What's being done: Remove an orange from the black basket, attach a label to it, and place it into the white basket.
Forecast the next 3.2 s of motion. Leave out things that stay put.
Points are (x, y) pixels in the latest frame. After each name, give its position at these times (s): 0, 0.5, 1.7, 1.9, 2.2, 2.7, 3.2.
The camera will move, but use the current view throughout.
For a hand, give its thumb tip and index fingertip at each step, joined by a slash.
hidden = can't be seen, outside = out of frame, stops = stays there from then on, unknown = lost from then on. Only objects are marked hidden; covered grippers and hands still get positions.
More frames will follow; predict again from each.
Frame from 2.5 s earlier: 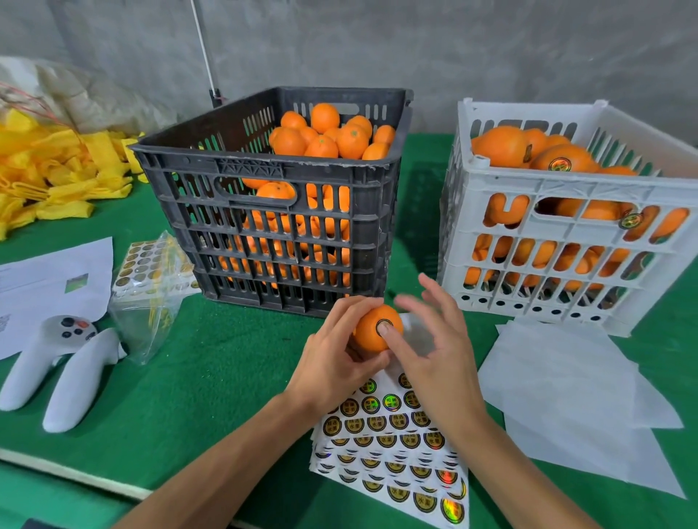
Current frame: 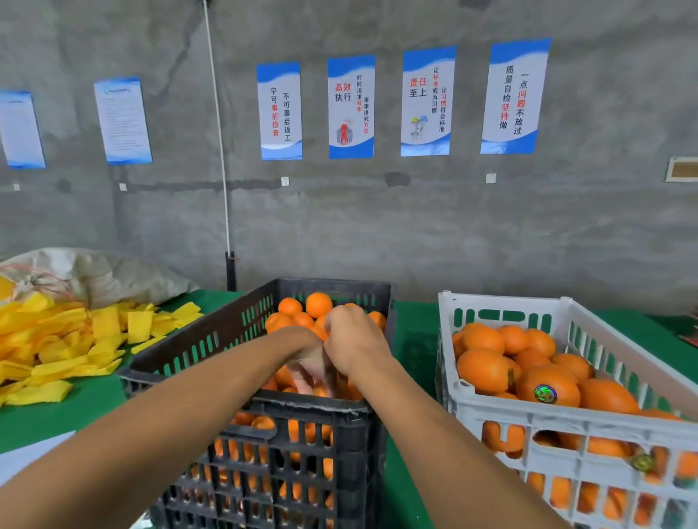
orange: hidden (363, 352) outside outside outside outside outside
left hand: (328, 359)/(322, 361) (385, 405)/(366, 333) outside outside outside outside outside
right hand: (348, 334)/(340, 340) (364, 373)/(376, 325) outside outside outside outside outside

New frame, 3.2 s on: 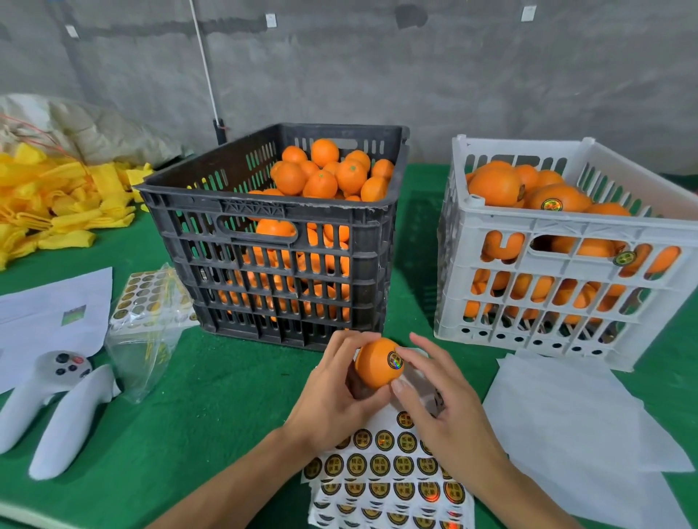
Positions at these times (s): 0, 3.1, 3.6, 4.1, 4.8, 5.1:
orange: (378, 362) (610, 198) stops
orange: hidden hidden hidden (403, 329) (371, 351) (372, 351)
sheet of round stickers: (382, 431) (382, 431) (382, 431) (382, 431) (377, 411) (376, 414)

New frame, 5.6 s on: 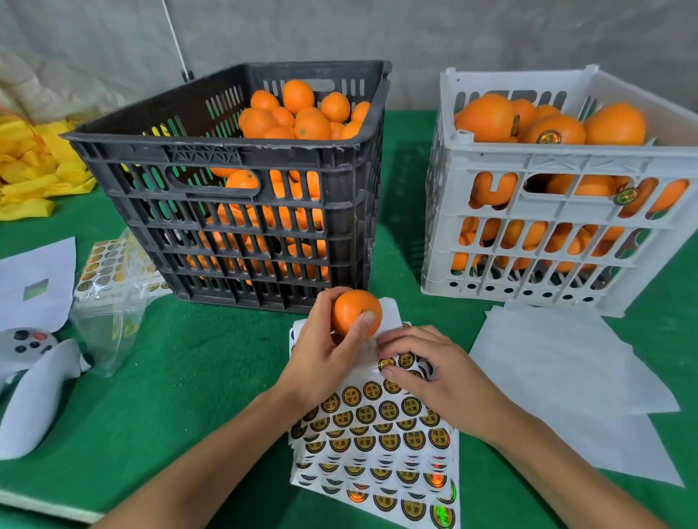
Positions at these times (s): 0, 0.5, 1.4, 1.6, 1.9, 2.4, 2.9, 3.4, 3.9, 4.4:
orange: (357, 313) (358, 313) (369, 320) (366, 317) (367, 318) (366, 317) (366, 317) (406, 229) (551, 94) (540, 112)
round gold sticker: (386, 364) (383, 359) (389, 321) (392, 325) (385, 329) (380, 331) (378, 326) (423, 214) hidden hidden
left hand: (369, 313)/(357, 292) (371, 315)/(359, 291) (392, 339)/(370, 291) (388, 336)/(365, 291) (388, 339)/(363, 295) (383, 329)/(365, 298) (381, 325)/(363, 295) (417, 218)/(406, 196) (484, 52)/outside (212, 162)/(223, 161)
right hand: (384, 370)/(377, 356) (379, 361)/(372, 352) (402, 324)/(388, 317) (403, 323)/(387, 318) (394, 326)/(382, 319) (391, 333)/(381, 324) (409, 322)/(406, 282) (407, 271)/(437, 198) (566, 78)/outside (318, 109)/(322, 116)

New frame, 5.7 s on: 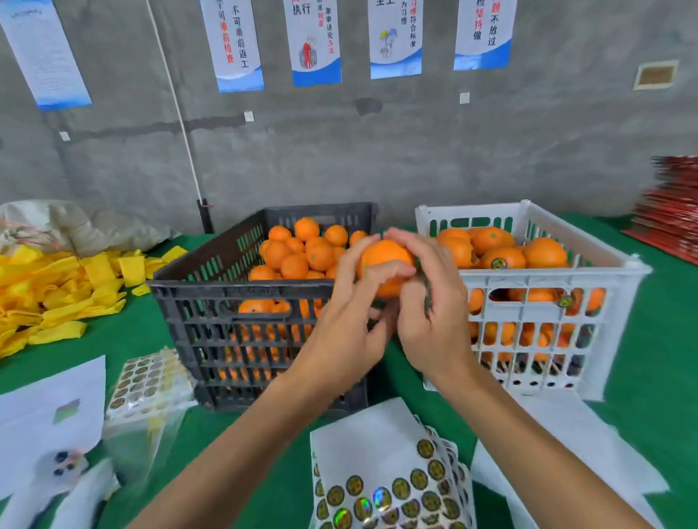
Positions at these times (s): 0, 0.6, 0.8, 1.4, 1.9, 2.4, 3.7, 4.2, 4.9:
orange: (386, 267) (384, 406) (383, 405) (384, 407) (392, 417) (390, 403) hidden hidden hidden
round gold sticker: hidden (416, 462) (416, 462) (411, 425) (402, 410) (400, 393) hidden hidden hidden
sheet of round stickers: (371, 464) (377, 483) stops
left hand: (389, 306)/(408, 269) (396, 430)/(396, 400) (395, 428)/(391, 397) (397, 430)/(391, 393) (402, 439)/(390, 391) (408, 426)/(388, 374) unknown
right hand: (412, 273)/(395, 234) (414, 470)/(404, 437) (411, 468)/(401, 445) (417, 439)/(407, 431) (402, 438)/(398, 394) (406, 446)/(403, 388) (336, 265)/(341, 270) (326, 266)/(331, 277) (335, 215)/(344, 199)

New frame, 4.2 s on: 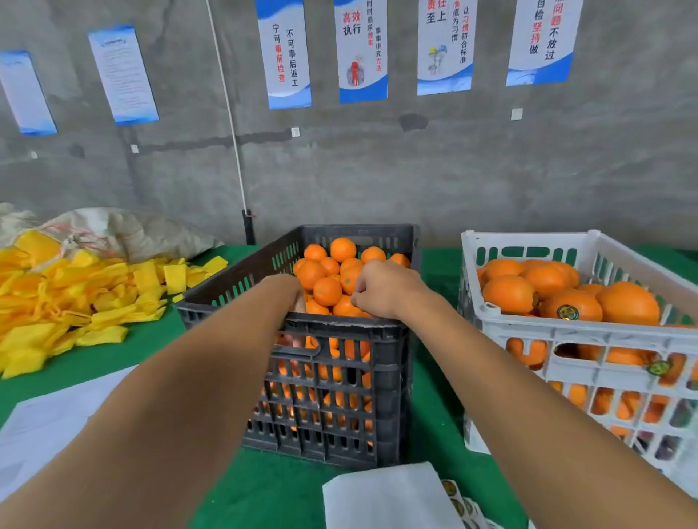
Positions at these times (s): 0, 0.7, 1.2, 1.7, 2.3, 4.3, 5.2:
orange: hidden (377, 245) (429, 461) (411, 475) (405, 477) (557, 281) (562, 293)
sheet of round stickers: (387, 500) (387, 500) (387, 500) outside outside hidden hidden
right hand: (358, 295)/(363, 306) (371, 242)/(383, 223) (430, 487)/(440, 426) outside/(428, 513) outside/(439, 524) (555, 270)/(544, 252) (364, 299)/(366, 291)

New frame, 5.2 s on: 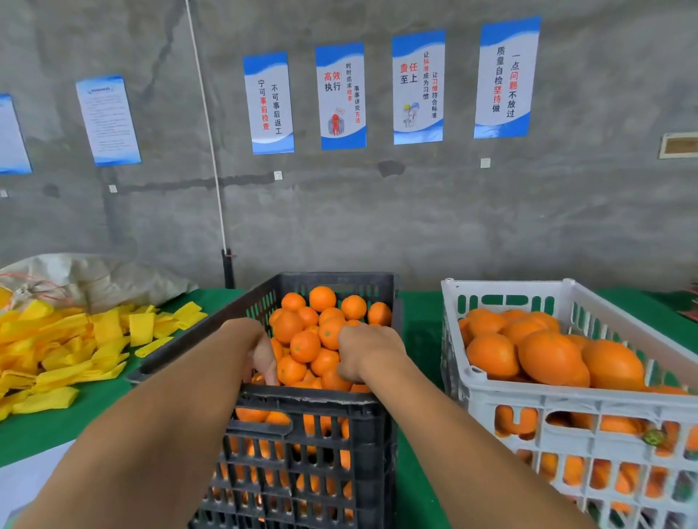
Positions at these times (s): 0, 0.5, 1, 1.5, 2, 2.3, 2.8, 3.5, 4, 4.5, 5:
orange: hidden (272, 359) (378, 360) outside outside outside outside outside outside outside outside
round gold sticker: hidden hidden hidden hidden hidden outside outside outside outside outside (436, 519)
right hand: (344, 361)/(347, 352) (334, 335)/(345, 352) (413, 374)/(409, 339) outside outside outside outside outside outside outside outside/(434, 489)

